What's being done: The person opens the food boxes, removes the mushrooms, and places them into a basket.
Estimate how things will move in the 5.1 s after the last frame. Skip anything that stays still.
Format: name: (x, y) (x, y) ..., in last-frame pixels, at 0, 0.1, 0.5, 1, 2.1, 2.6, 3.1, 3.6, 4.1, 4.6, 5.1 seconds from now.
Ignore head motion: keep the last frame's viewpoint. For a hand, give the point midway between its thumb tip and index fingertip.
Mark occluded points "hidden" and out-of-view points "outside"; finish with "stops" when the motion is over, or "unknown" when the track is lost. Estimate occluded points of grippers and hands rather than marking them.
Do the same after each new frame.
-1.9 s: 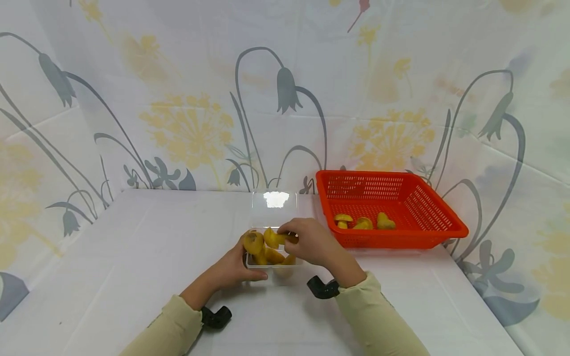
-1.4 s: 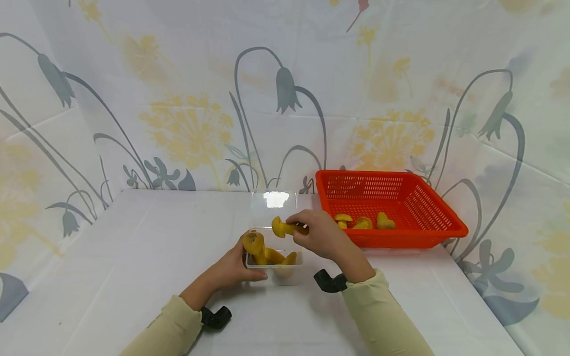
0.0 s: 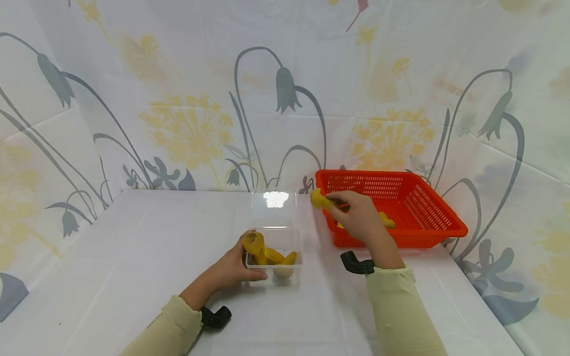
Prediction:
small yellow mushroom with slim stem: (323, 202) (325, 200) (340, 195) (358, 192) (389, 198) (397, 203) (397, 206) hidden hidden hidden hidden
right hand: (328, 203) (331, 202) (344, 197) (364, 192) (394, 197) (402, 202) (403, 206) (402, 206) (393, 204) (376, 202) (360, 199)

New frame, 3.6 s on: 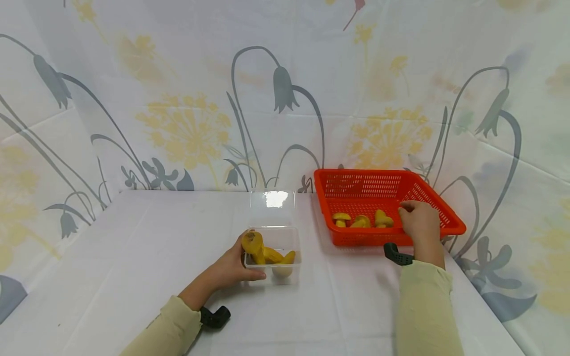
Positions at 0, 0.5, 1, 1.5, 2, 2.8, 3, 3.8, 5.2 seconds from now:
right hand: (401, 205) (391, 203) (374, 200) (358, 198) (339, 199) (308, 205) (302, 208) (269, 227) (250, 242)

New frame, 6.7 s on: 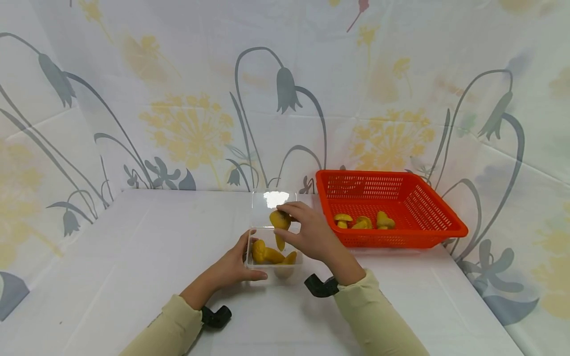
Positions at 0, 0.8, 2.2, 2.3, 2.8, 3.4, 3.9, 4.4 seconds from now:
yellow mushroom with brown-spotted cap: (281, 226) (309, 209) (360, 196) (363, 197) (375, 202) (380, 209) (379, 214) (378, 215)
right hand: (278, 220) (309, 201) (361, 186) (365, 187) (375, 192) (380, 199) (378, 206) (377, 210)

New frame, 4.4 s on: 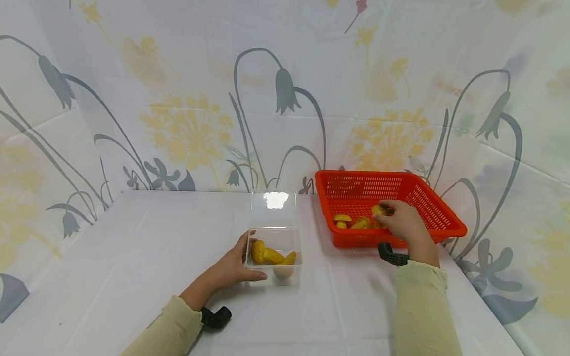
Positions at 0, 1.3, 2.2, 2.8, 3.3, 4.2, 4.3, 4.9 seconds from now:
right hand: (376, 210) (366, 207) (331, 210) (303, 222) (289, 241) (281, 263) stops

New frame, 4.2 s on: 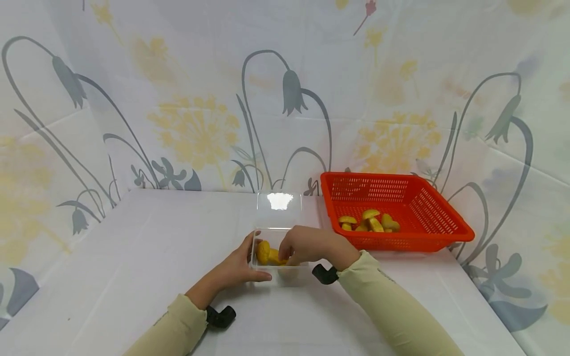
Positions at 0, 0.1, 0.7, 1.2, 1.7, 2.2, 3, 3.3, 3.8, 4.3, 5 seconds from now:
yellow mushroom with plump stem: (289, 268) (289, 268) (290, 265) (290, 259) (289, 246) (296, 231) (318, 208) (328, 202) (339, 199) (345, 205) (344, 214)
right hand: (286, 264) (286, 265) (288, 262) (291, 259) (294, 251) (305, 237) (329, 215) (337, 209) (348, 206) (352, 210) (348, 218)

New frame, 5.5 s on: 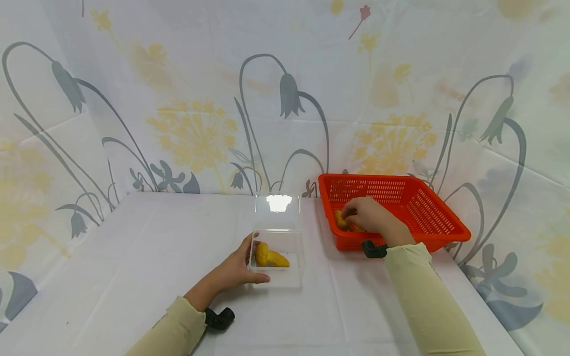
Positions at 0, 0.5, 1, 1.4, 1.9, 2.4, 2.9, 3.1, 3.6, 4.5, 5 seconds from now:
right hand: (346, 220) (338, 219) (328, 219) (316, 227) (301, 237) (288, 245) (280, 251) (278, 254) (277, 259) (277, 261) (277, 255)

